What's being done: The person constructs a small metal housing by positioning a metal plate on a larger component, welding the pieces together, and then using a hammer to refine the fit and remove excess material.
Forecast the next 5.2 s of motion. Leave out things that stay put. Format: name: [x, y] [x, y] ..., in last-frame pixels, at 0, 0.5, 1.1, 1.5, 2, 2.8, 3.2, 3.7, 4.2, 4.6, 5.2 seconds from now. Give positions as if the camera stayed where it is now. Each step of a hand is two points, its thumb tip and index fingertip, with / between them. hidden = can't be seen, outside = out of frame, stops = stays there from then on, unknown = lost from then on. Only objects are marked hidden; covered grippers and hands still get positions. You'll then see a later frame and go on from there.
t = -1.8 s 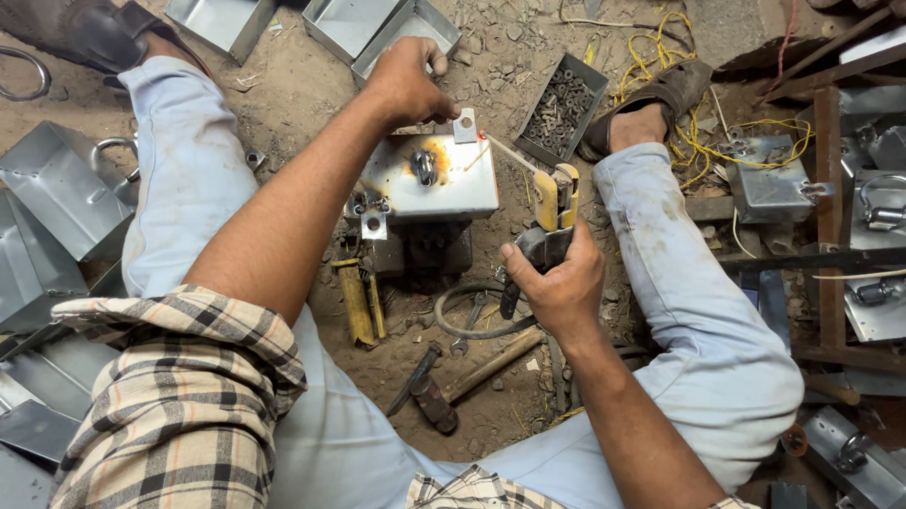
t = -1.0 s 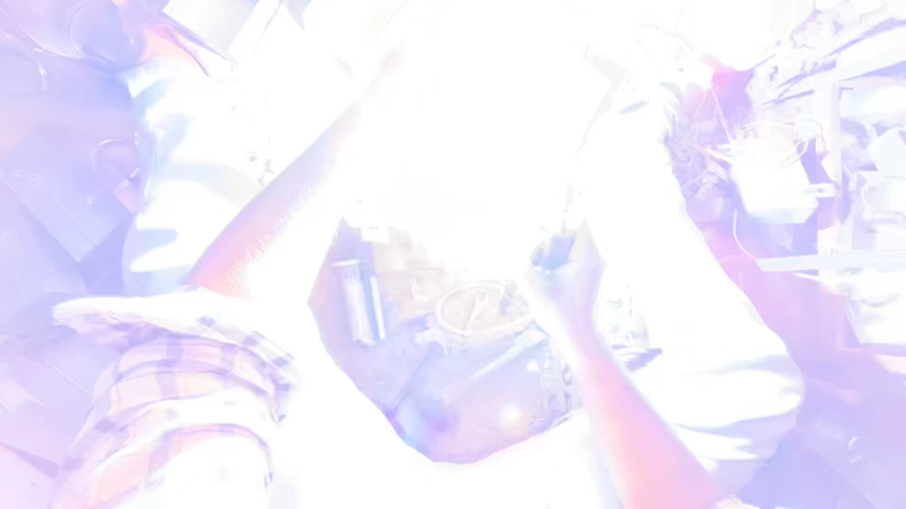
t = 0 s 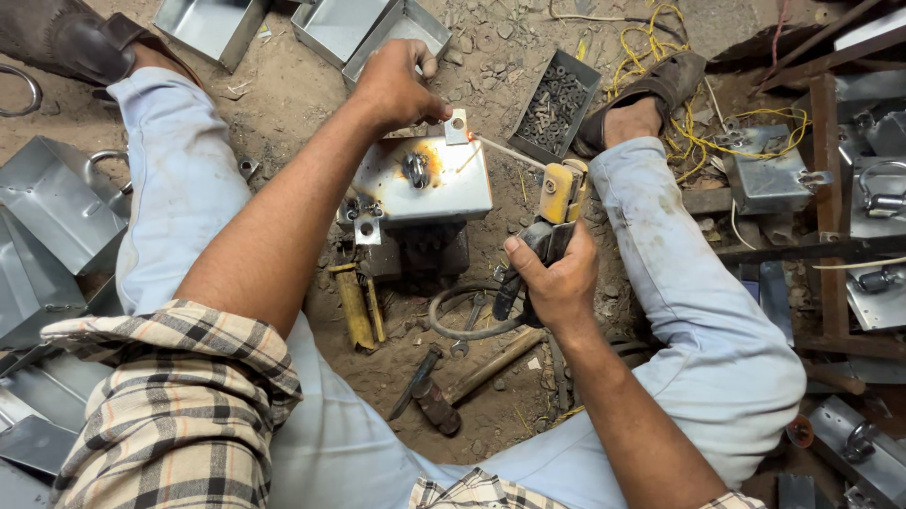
yellow and black welding electrode holder: [548, 229] [563, 227] [551, 231] [552, 231] [558, 227] [591, 248] [602, 255] [620, 260] [648, 348] [625, 418] [645, 423]
small metal tab with a hole: [456, 126] [458, 126] [460, 126] [460, 127] [461, 130] [467, 99] [454, 123] [451, 141] [450, 277] [441, 341] [450, 385]
left hand: [448, 109]/[426, 83] [446, 111]/[427, 83] [448, 115]/[424, 83] [448, 115]/[423, 82] [448, 111]/[427, 84] [456, 79]/[461, 60] [443, 110]/[451, 106] [442, 125]/[447, 112] [444, 264]/[442, 258] [434, 320]/[431, 320] [439, 382]/[436, 377]
right hand: [510, 241]/[537, 236] [533, 235]/[543, 229] [515, 241]/[537, 235] [513, 243]/[539, 235] [527, 236]/[545, 234] [561, 265]/[572, 234] [584, 279]/[577, 244] [614, 277]/[592, 247] [642, 386]/[612, 342] [605, 459]/[598, 404] [651, 473]/[612, 417]

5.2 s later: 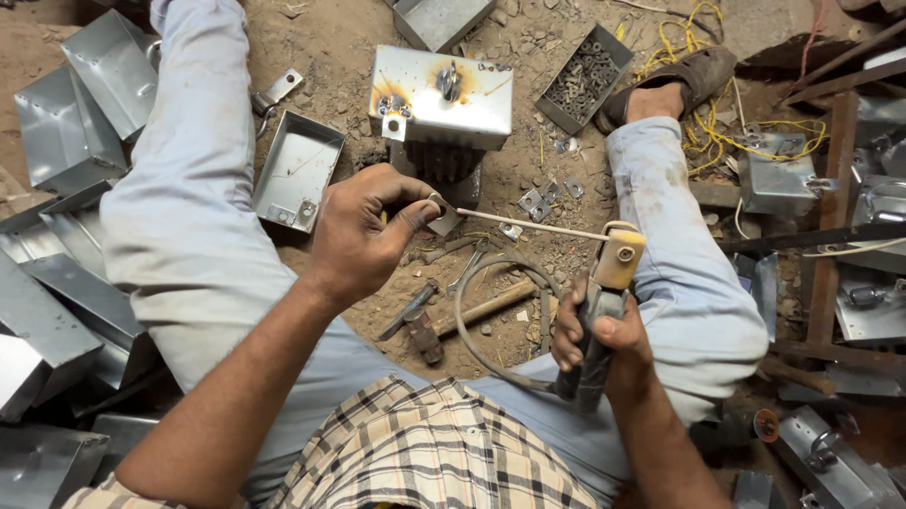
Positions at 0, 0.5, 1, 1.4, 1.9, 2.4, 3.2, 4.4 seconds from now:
yellow and black welding electrode holder: [606, 294] [648, 288] [633, 208] [614, 137] [574, 153] stops
small metal tab with a hole: [442, 215] [421, 195] [469, 68] [489, 54] [488, 53] [488, 55] [471, 52] [482, 52]
left hand: [433, 209]/[431, 205] [416, 200]/[416, 191] [458, 53]/[465, 43] [483, 39]/[484, 30] [476, 40]/[478, 29] [477, 42]/[479, 30] [483, 28]/[484, 24] [480, 39]/[484, 33]
right hand: [604, 328]/[578, 296] [660, 301]/[623, 288] [594, 221]/[616, 204] [573, 148]/[604, 129] [537, 161]/[568, 150] [530, 158]/[557, 150] [536, 156]/[568, 140] [533, 158]/[562, 145]

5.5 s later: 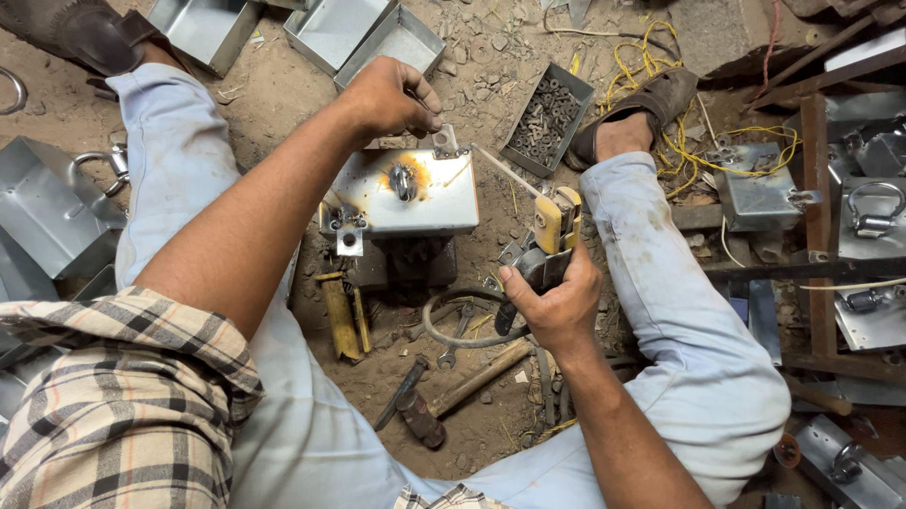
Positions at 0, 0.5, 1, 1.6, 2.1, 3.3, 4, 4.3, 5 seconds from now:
yellow and black welding electrode holder: [545, 254] [546, 255] [547, 253] [547, 253] [539, 251] [550, 251] [553, 249] [556, 249] [564, 248]
small metal tab with a hole: [444, 141] [441, 140] [442, 141] [443, 143] [442, 143] [430, 133] [436, 126] [443, 120] [445, 99]
left hand: [433, 121]/[432, 113] [427, 117]/[424, 104] [432, 113]/[422, 97] [433, 120]/[424, 107] [432, 120]/[424, 103] [426, 115]/[429, 113] [432, 105]/[431, 99] [440, 99]/[436, 95] [445, 84]/[441, 75]
right hand: [506, 267]/[533, 255] [506, 268]/[534, 251] [506, 268]/[536, 251] [507, 269]/[535, 248] [498, 267]/[530, 255] [509, 266]/[541, 249] [511, 264]/[543, 249] [515, 263]/[550, 242] [522, 262]/[555, 249]

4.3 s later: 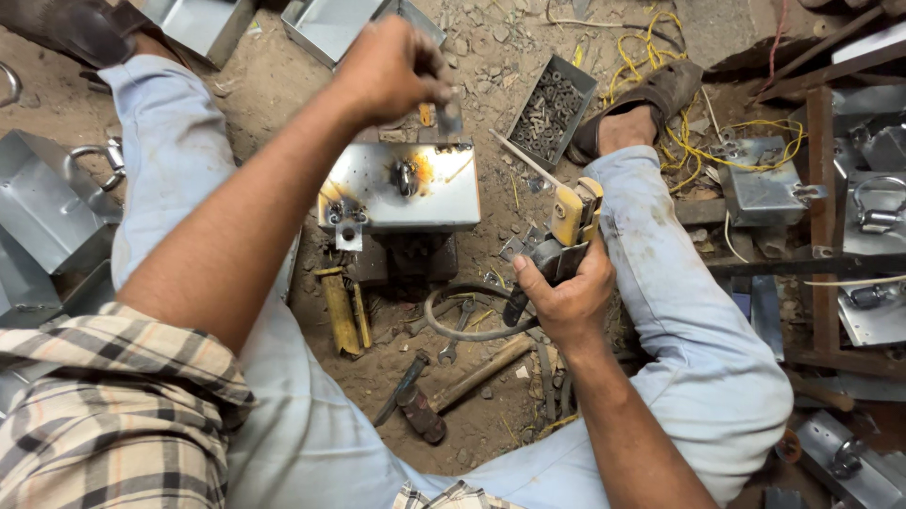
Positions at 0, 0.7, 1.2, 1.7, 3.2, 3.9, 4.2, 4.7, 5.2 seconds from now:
yellow and black welding electrode holder: [562, 245] [570, 242] [612, 271] [649, 288] [630, 273] [572, 269] [552, 257] [545, 305] [545, 305]
small metal tab with a hole: [447, 113] [450, 92] [449, 142] [422, 123] [456, 160] [441, 268] [381, 330] [390, 316] [403, 333]
shiny metal housing with welded loop and scorch marks: [399, 184] [400, 184] [423, 193] [416, 193] [434, 195] [403, 172] stops
left hand: [444, 91]/[440, 87] [450, 75]/[445, 67] [445, 127]/[447, 126] [423, 127]/[404, 103] [447, 130]/[455, 125] [417, 264]/[396, 266] [369, 329]/[357, 326] [367, 318]/[351, 314] [376, 334]/[355, 332]
right hand: [520, 259]/[556, 237] [527, 257]/[561, 244] [545, 260]/[567, 256] [559, 258]/[571, 258] [553, 256]/[568, 259] [543, 240]/[546, 238] [551, 224]/[553, 225] [475, 315]/[479, 297] [407, 370]/[406, 365]

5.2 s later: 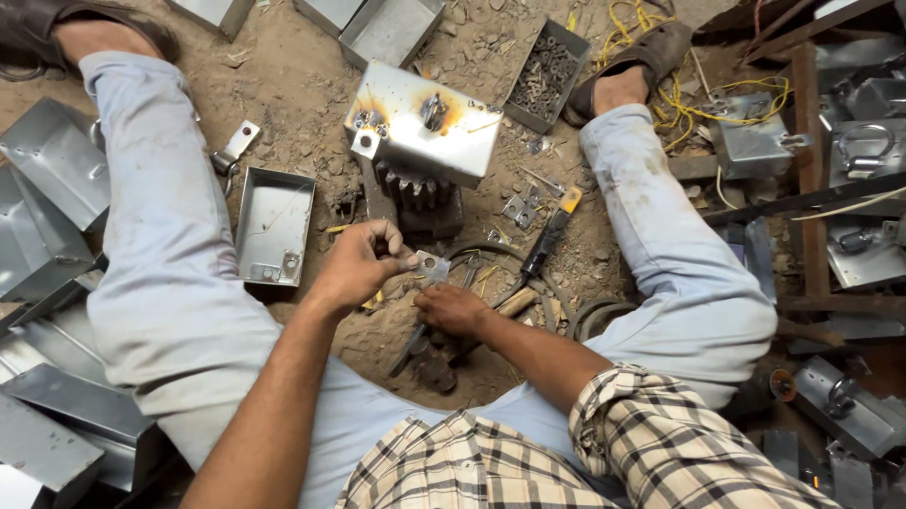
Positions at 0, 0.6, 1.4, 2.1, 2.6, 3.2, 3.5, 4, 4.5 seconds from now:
small metal tab with a hole: [433, 266] [430, 267] [350, 235] [282, 207] [282, 202] stops
shiny metal housing with welded loop and scorch marks: [425, 124] [425, 124] [425, 124] [425, 124] [425, 124] [441, 123] [443, 120] [429, 112] [426, 111]
flat steel chisel: [412, 344] [415, 344] [513, 273] [553, 222] [572, 192] [584, 102] [553, 103] [565, 82] [569, 63]
left hand: [412, 262]/[395, 257] [412, 264]/[399, 261] [412, 296]/[404, 281] [278, 225]/[263, 201] [385, 184]/[350, 58] [411, 64]/[412, 52] [390, 58]/[393, 59] [386, 70]/[381, 70] [361, 72]/[358, 70]
right hand: [430, 320]/[429, 318] [432, 318]/[431, 319] [532, 276]/[522, 262] [589, 205]/[592, 201] [603, 191]/[614, 189] [606, 91]/[632, 90] [564, 93]/[590, 88] [583, 64]/[607, 61] [588, 41]/[613, 38]

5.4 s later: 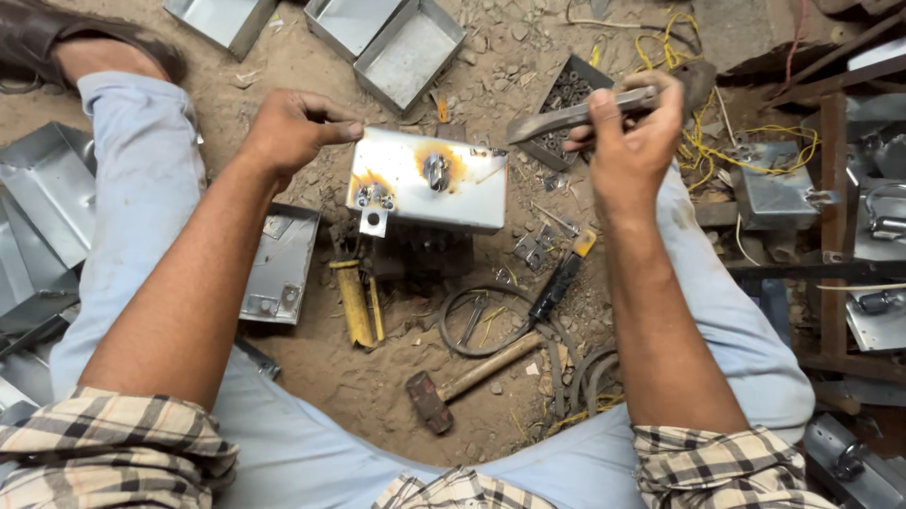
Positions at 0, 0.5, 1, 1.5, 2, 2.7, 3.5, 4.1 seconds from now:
shiny metal housing with welded loop and scorch marks: [428, 178] [426, 184] [426, 182] [428, 220] [428, 220] [428, 220] [402, 202] [416, 195]
flat steel chisel: [580, 115] [544, 127] [547, 140] [451, 385] [458, 386] [552, 134] [533, 123] [511, 133]
left hand: [356, 138]/[353, 128] [360, 138]/[359, 129] [355, 144]/[354, 133] [259, 200]/[269, 195] [305, 265]/[296, 253] [269, 290]/[268, 283] [285, 225]/[273, 229] [335, 180]/[334, 162]
right hand: [601, 87]/[625, 82] [556, 103]/[584, 92] [557, 120]/[582, 102] [454, 399]/[441, 380] [462, 397]/[446, 374] [563, 114]/[596, 80] [534, 101]/[566, 72] [523, 110]/[566, 70]

